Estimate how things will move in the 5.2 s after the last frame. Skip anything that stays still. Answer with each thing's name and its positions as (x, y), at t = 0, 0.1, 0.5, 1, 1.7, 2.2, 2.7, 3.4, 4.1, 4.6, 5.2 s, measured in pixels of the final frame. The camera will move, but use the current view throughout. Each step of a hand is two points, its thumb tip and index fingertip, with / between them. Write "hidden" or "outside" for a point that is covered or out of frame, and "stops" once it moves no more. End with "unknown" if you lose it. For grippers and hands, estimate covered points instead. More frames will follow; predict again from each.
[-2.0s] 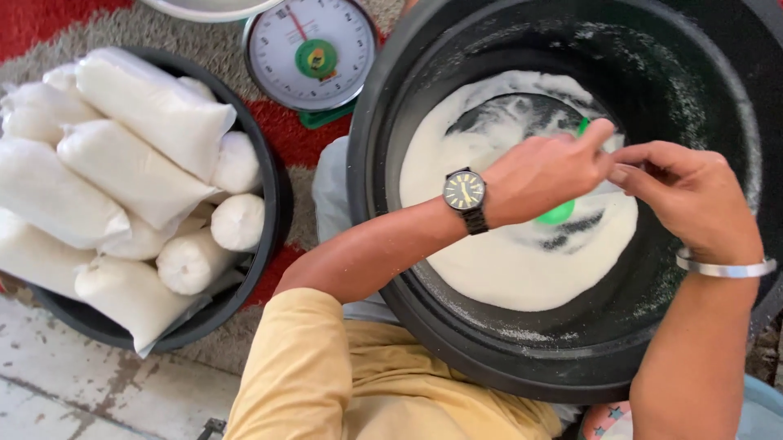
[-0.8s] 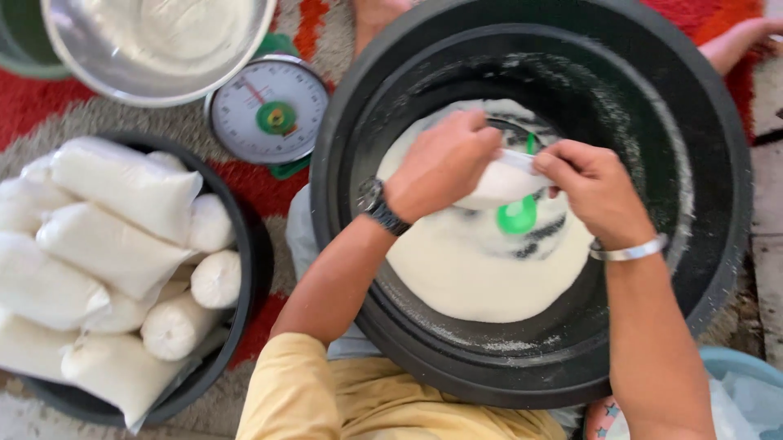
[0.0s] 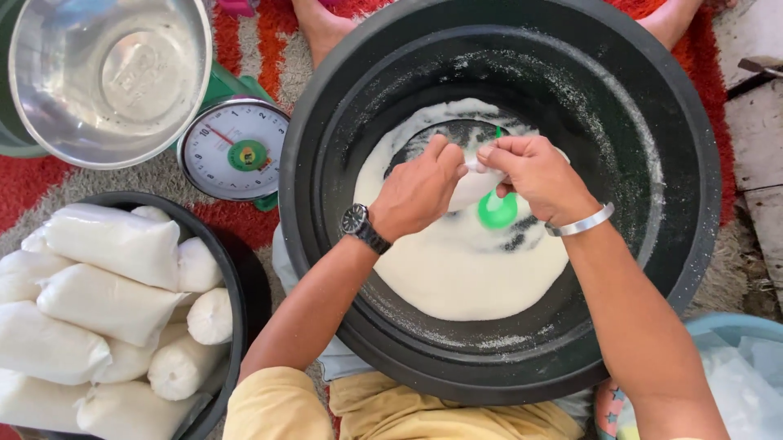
filled plastic bag of sugar: (475, 183) (468, 186) (462, 189) (461, 192) (455, 194) (457, 196) (454, 194) stops
left hand: (462, 166)/(446, 171) (459, 163)/(445, 172) (455, 174)/(453, 161) (452, 174)/(453, 170) (448, 167)/(449, 176) (450, 167)/(446, 176) (447, 174)/(442, 173) (446, 171)/(442, 170) (445, 173)/(449, 179) stops
right hand: (482, 151)/(482, 161) (480, 155)/(480, 162) (479, 160)/(476, 165) (476, 167)/(473, 169) (473, 173)/(471, 175) (469, 173)/(468, 169) (464, 170)/(465, 173) (464, 176)/(464, 175) (473, 172)/(467, 153) (464, 177)/(464, 178) (462, 177)/(459, 175)

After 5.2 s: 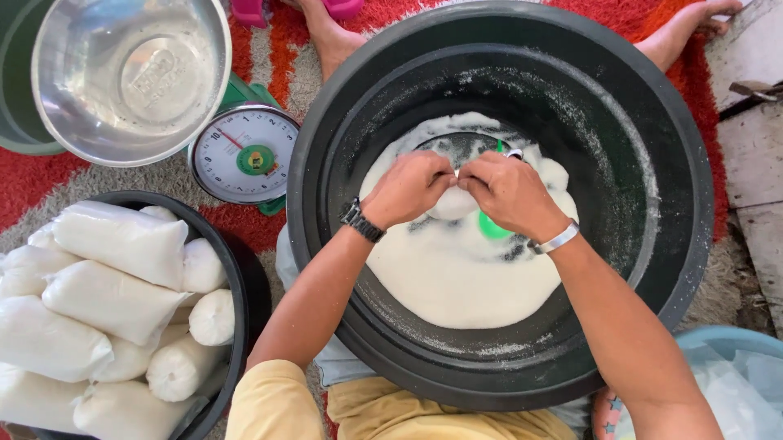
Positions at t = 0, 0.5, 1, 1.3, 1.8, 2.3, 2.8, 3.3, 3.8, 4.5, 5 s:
filled plastic bag of sugar: (454, 202) (453, 206) (456, 212) (463, 208) (462, 206) (438, 190) (431, 198) (430, 181) (428, 203) (441, 198) (438, 200)
left hand: (448, 183)/(448, 182) (444, 184)/(442, 188) (453, 197)/(455, 195) (461, 200)/(457, 186) (455, 199)/(454, 188) (435, 186)/(424, 172) (428, 185)/(421, 187) (424, 201)/(428, 194) (431, 191)/(432, 202) (443, 176)/(444, 172) (443, 170)/(444, 171)
right hand: (466, 183)/(463, 182) (465, 190)/(466, 185) (477, 200)/(484, 196) (491, 205)/(497, 212) (481, 196)/(501, 214) (455, 163)/(453, 176) (443, 170)/(439, 174) (441, 176)/(434, 179) (438, 198)/(427, 197) (467, 173)/(461, 172) (457, 179)/(452, 173)

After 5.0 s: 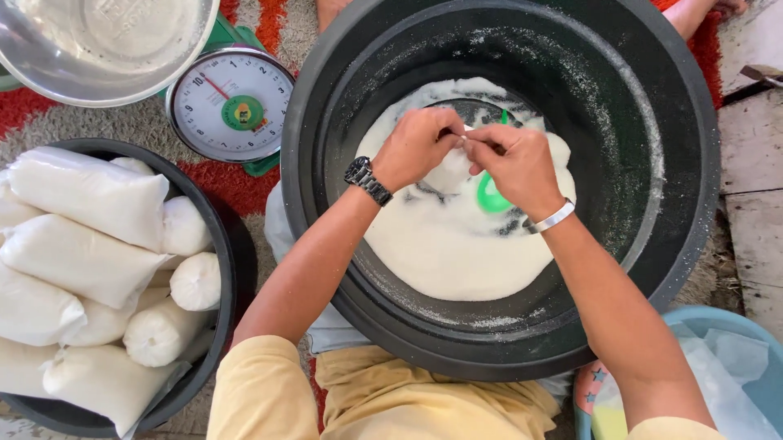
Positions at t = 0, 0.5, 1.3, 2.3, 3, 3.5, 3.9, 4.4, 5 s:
filled plastic bag of sugar: (449, 169) (457, 164) (454, 152) (455, 163) (453, 163) (455, 165) (456, 162) (457, 162) (452, 154)
left hand: (457, 136)/(458, 137) (458, 147)/(454, 142) (445, 142)/(435, 149) (462, 144)/(453, 157) (457, 140)/(457, 136) (459, 139)/(458, 141) (459, 133)/(459, 137) (462, 145)/(455, 140) (453, 141)/(448, 141)

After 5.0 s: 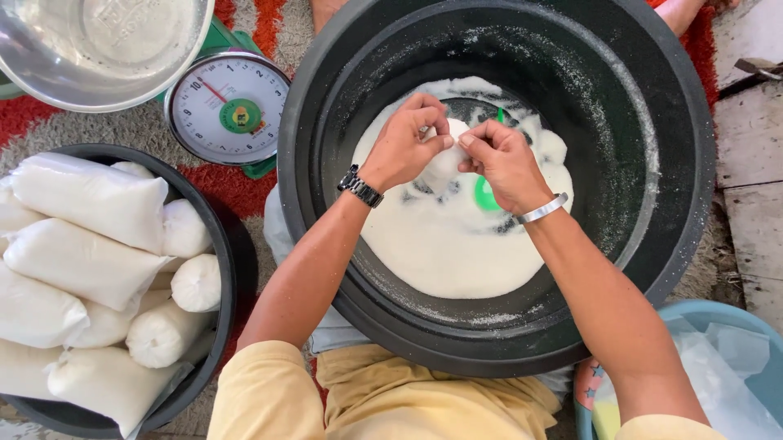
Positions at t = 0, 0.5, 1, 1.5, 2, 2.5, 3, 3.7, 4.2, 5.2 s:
filled plastic bag of sugar: (447, 155) (451, 149) (440, 121) (472, 109) (483, 114) (421, 98) (198, 248) (198, 246) (200, 267) (176, 284)
clear plastic bag: hidden hidden hidden hidden hidden hidden hidden hidden (695, 370) (539, 130)
left hand: (447, 142)/(441, 143) (445, 143)/(438, 142) (436, 148)/(421, 105) (407, 119)/(436, 106) (449, 139)/(456, 87) (396, 196)/(334, 98) (183, 310)/(116, 264) (213, 262)/(163, 248) (222, 289)/(211, 278) (468, 172)/(458, 142)
right hand: (463, 139)/(462, 139) (470, 145)/(469, 149) (432, 173)/(434, 112) (452, 135)/(454, 106) (484, 126)/(475, 95) (464, 172)/(432, 104) (504, 133)/(483, 79) (775, 299)/(776, 302) (648, 342)/(667, 335) (638, 111)/(635, 80)

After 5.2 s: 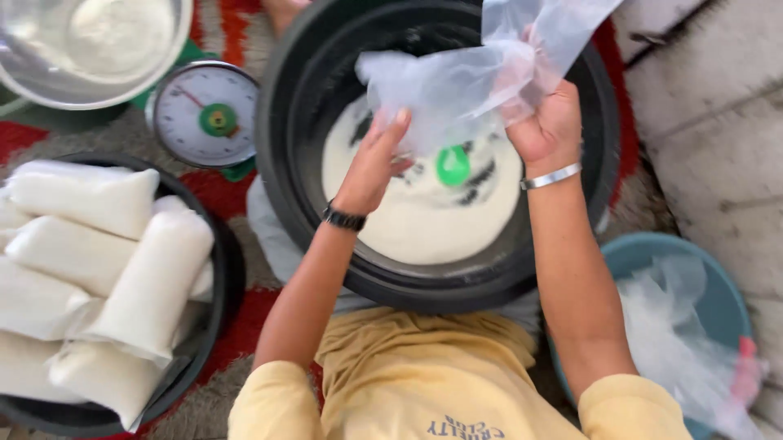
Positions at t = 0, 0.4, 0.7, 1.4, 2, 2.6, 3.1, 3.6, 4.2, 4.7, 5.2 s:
clear plastic bag: (459, 88) (386, 49) (411, 74) (407, 106) (405, 109) (386, 100) (382, 78) (391, 85) (395, 88) stops
green plastic scoop: (453, 161) (453, 161) (453, 161) (453, 161) (453, 161) (453, 161) (437, 159) (409, 135) (403, 128) (375, 176) (433, 132)
left hand: (400, 126)/(395, 110) (360, 54)/(353, 58) (417, 101)/(409, 92) (389, 98)/(393, 88) (383, 116)/(396, 96) (364, 116)/(372, 93) (358, 92)/(366, 59) (370, 95)/(373, 80) (386, 97)/(379, 80) (378, 105)/(384, 89) (370, 104)/(380, 84)
right hand: (536, 63)/(529, 37) (470, 74)/(470, 71) (425, 84)/(428, 87) (429, 112)/(429, 107) (422, 108)/(420, 100) (427, 96)/(431, 95) (442, 157)/(443, 134) (417, 131)/(414, 126) (404, 130)/(406, 122) (374, 186)/(375, 187) (442, 123)/(439, 120)

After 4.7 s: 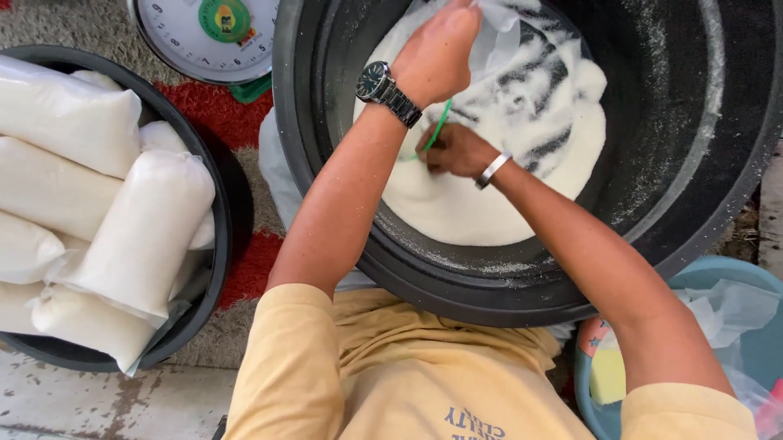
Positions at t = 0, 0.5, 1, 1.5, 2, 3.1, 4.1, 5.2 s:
clear plastic bag: (492, 37) (482, 29) (473, 45) (485, 39) (487, 35) (484, 31) (486, 27) (484, 22)
green plastic scoop: (428, 142) (540, 109) (610, 38) (580, 46) (580, 40) (576, 40) stops
left hand: (455, 49)/(470, 27) (443, 44)/(462, 16) (455, 80)/(474, 33) (465, 79)/(484, 30) (461, 74)/(482, 25) stops
right hand: (426, 155)/(425, 155) (545, 97)/(539, 90) (597, 41)/(593, 34) (569, 48)/(569, 41) (562, 45)/(564, 38) (557, 46)/(561, 38) (547, 50)/(555, 40) (542, 52)/(550, 45)

